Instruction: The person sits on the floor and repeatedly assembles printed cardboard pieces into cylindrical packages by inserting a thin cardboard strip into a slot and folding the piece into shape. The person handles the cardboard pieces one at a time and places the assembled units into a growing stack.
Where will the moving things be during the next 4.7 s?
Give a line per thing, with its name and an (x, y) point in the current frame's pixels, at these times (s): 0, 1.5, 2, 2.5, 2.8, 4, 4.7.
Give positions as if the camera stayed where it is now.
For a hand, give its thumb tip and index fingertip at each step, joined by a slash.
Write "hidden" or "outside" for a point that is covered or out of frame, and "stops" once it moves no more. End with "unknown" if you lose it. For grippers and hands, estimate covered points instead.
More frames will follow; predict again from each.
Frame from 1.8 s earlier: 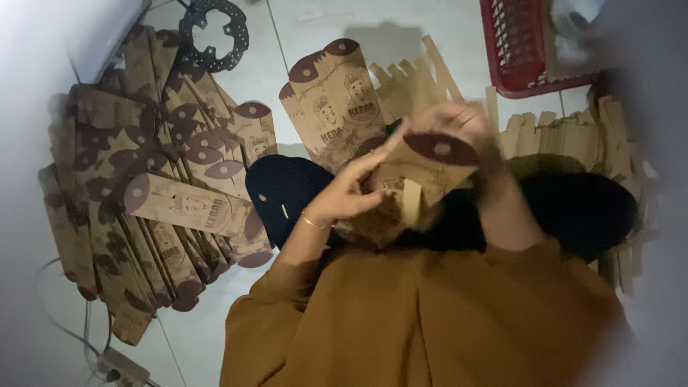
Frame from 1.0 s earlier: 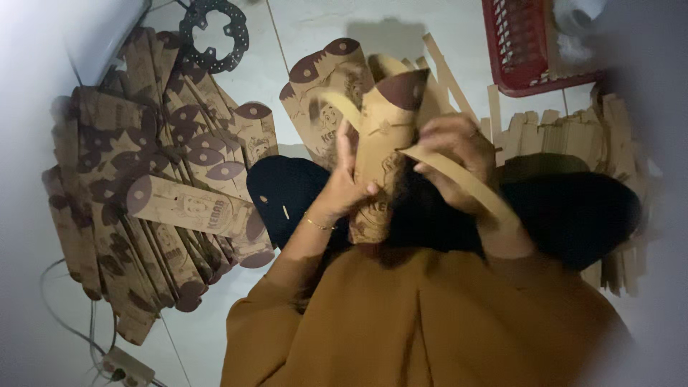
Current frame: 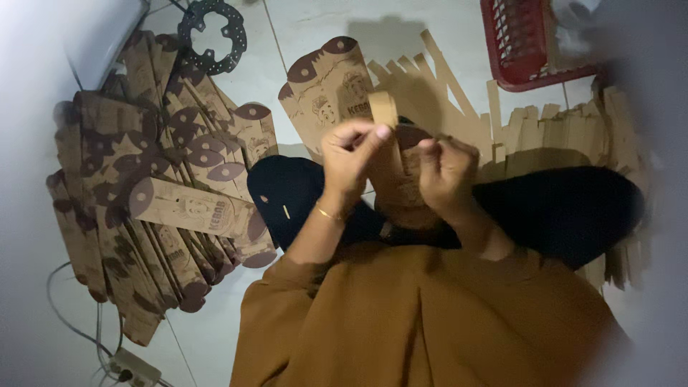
printed kebab cardboard sleeve: (404, 177) (210, 223) stops
printed kebab cardboard sleeve: (349, 88) (349, 88) (349, 88) (349, 88) (339, 85) (355, 114) (343, 142)
thin cardboard strip: hidden (422, 94) (400, 114) (423, 110) (419, 111) (391, 137) (408, 153)
left hand: (384, 133)/(384, 139) (326, 98)/(315, 80) (359, 92)/(329, 70) (363, 97)/(333, 77) (349, 93)/(324, 77) (361, 135)/(344, 111) (361, 167)/(358, 137)
right hand: (425, 140)/(434, 163) (433, 104)/(431, 98) (408, 113)/(405, 116) (429, 109)/(427, 117) (425, 112)/(425, 118) (402, 133)/(399, 138) (415, 147)/(412, 153)

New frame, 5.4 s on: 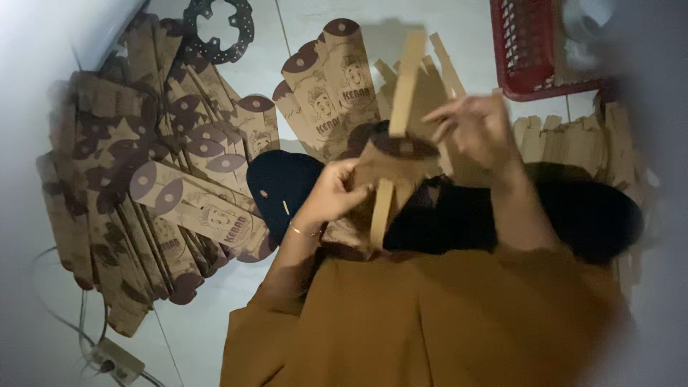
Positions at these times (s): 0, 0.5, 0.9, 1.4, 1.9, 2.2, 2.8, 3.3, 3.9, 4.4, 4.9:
printed kebab cardboard sleeve: (382, 188) (380, 159) (393, 173) (407, 176) (409, 167) (408, 172) (409, 163) (332, 152) (336, 126) (342, 133) (345, 131)
thin cardboard strip: (397, 134) (408, 167) (438, 102) (402, 106) (405, 107) (399, 107) (403, 148) hidden hidden hidden hidden
left hand: (371, 189)/(379, 165) (369, 191)/(363, 132) (376, 206)/(394, 152) (404, 150)/(402, 150) (409, 161)/(403, 147) (402, 151)/(398, 144) (400, 162)/(398, 159) (278, 143)/(300, 76) (340, 91)/(277, 87) (334, 85)/(323, 73) (328, 100)/(319, 87)
right hand: (454, 105)/(439, 130) (484, 105)/(490, 78) (416, 141)/(438, 116) (434, 137)/(430, 155) (441, 129)/(437, 151) (435, 134)/(434, 150) (443, 130)/(440, 153) (415, 186)/(404, 161) (567, 48)/(590, 27) (534, 55)/(575, 29) (351, 95)/(341, 86)

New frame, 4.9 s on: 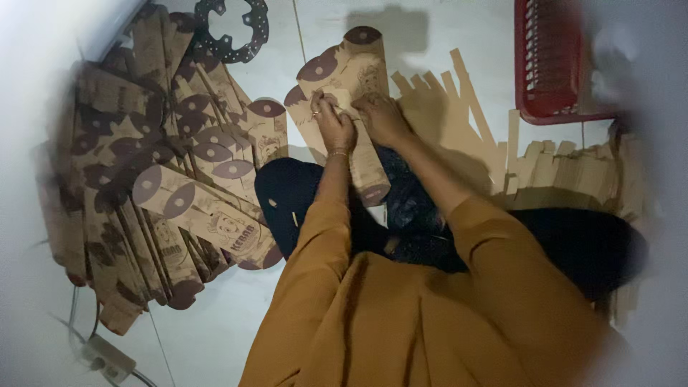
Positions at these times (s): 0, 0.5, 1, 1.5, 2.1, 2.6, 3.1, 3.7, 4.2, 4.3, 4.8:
printed kebab cardboard sleeve: (357, 148) (360, 153) (362, 155) (362, 156) (405, 221) (388, 210) (293, 169) (209, 219) stops
printed kebab cardboard sleeve: (368, 75) (368, 75) (368, 75) (368, 75) (368, 75) (368, 75) (368, 75) (367, 94) (375, 106) (375, 128) (318, 167)
thin cardboard strip: hidden hidden hidden hidden hidden hidden hidden hidden (439, 160) (431, 153) (422, 152)
left hand: (341, 115)/(334, 102) (341, 115)/(335, 101) (343, 114)/(326, 92) (340, 103)/(335, 99) (372, 165)/(369, 164) (363, 178)/(361, 178) (303, 189)/(296, 177) (395, 99)/(346, 71) (351, 101)/(343, 90) (343, 125)/(340, 117) (308, 161)/(308, 164)
right hand: (366, 113)/(356, 103) (370, 125)/(355, 108) (372, 129)/(359, 112) (365, 137)/(366, 121) (369, 170)/(376, 172) (393, 208)/(391, 192) (363, 207)/(355, 174) (442, 135)/(439, 130) (438, 145)/(435, 147) (431, 140)/(427, 141) (412, 150)/(404, 157)

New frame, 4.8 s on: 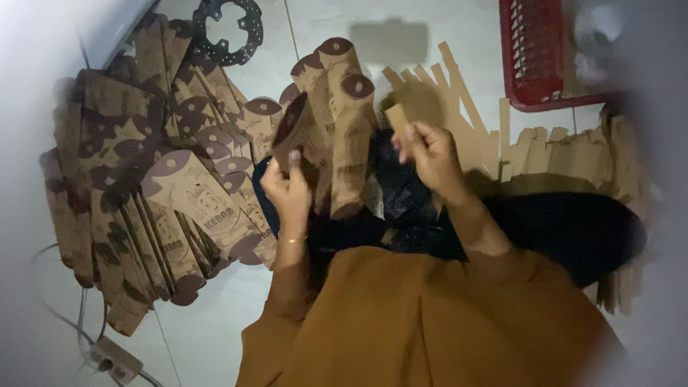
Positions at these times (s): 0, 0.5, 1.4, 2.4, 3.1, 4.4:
printed kebab cardboard sleeve: (304, 151) (344, 150) (385, 196) (406, 186) (421, 170) (362, 144)
thin cardboard strip: (409, 134) (376, 182) (395, 197) (390, 90) (410, 153) hidden
left hand: (298, 148)/(299, 152) (333, 169)/(337, 154) (363, 215)/(374, 162) (388, 153)/(382, 152) (401, 163)/(398, 164) (358, 102)/(337, 79)
right hand: (398, 133)/(391, 140) (376, 172)/(376, 191) (430, 131)/(424, 133) (421, 143)/(418, 163) (451, 139)/(445, 160) (600, 70)/(623, 51)

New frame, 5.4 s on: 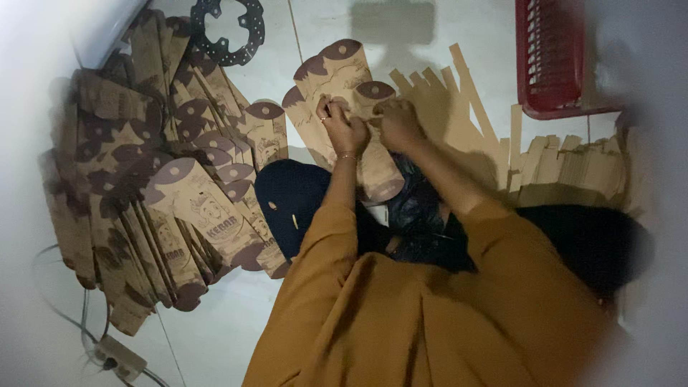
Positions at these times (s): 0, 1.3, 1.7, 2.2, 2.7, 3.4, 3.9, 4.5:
printed kebab cardboard sleeve: (368, 154) (362, 170) (412, 220) (430, 219) (439, 253) (329, 182) (174, 233) (214, 220)
printed kebab cardboard sleeve: (374, 105) (374, 105) (374, 105) (374, 105) (374, 105) (374, 105) (374, 105) (364, 140)
left hand: (348, 118)/(346, 106) (352, 114)/(341, 117) (360, 144)/(354, 142) (380, 183)/(387, 172) (366, 203)/(369, 201) (329, 186)/(317, 156) (216, 211)/(177, 197) (357, 123)/(348, 112)
right hand: (380, 124)/(375, 110) (604, 145)/(618, 144) (425, 194)/(416, 183) (440, 199)/(445, 193) (472, 218)/(463, 210) (385, 200)/(362, 189) (424, 125)/(431, 120) (451, 125)/(454, 115)

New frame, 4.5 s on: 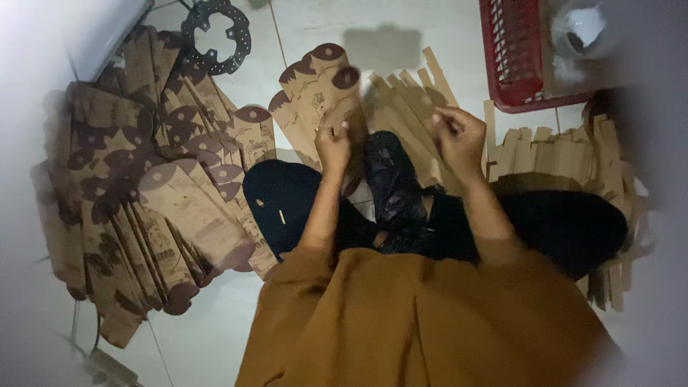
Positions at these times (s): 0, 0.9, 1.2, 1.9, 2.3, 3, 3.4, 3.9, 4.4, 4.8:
printed kebab cardboard sleeve: (344, 129) (390, 208) (392, 195) (394, 183) (416, 194) (409, 146) (449, 110) (368, 136) (347, 142) (327, 139)
thin cardboard strip: (439, 124) (416, 139) (403, 191) (426, 92) (397, 97) (341, 110) hidden hidden hidden hidden
left hand: (344, 123)/(335, 112) (369, 197)/(379, 169) (360, 208)/(376, 158) (353, 203)/(395, 159) (399, 152)/(397, 150) (347, 125)/(350, 126) (331, 103)/(288, 82) (355, 111)/(306, 91) (338, 113)/(314, 92) (333, 120)/(309, 96)
right hand: (432, 118)/(435, 108) (437, 108)/(426, 119) (442, 121)/(427, 128) (415, 152)/(437, 119) (439, 142)/(435, 169) (407, 203)/(402, 191) (531, 93)/(554, 70) (565, 68)/(577, 49) (577, 66)/(590, 59) (373, 125)/(367, 108)

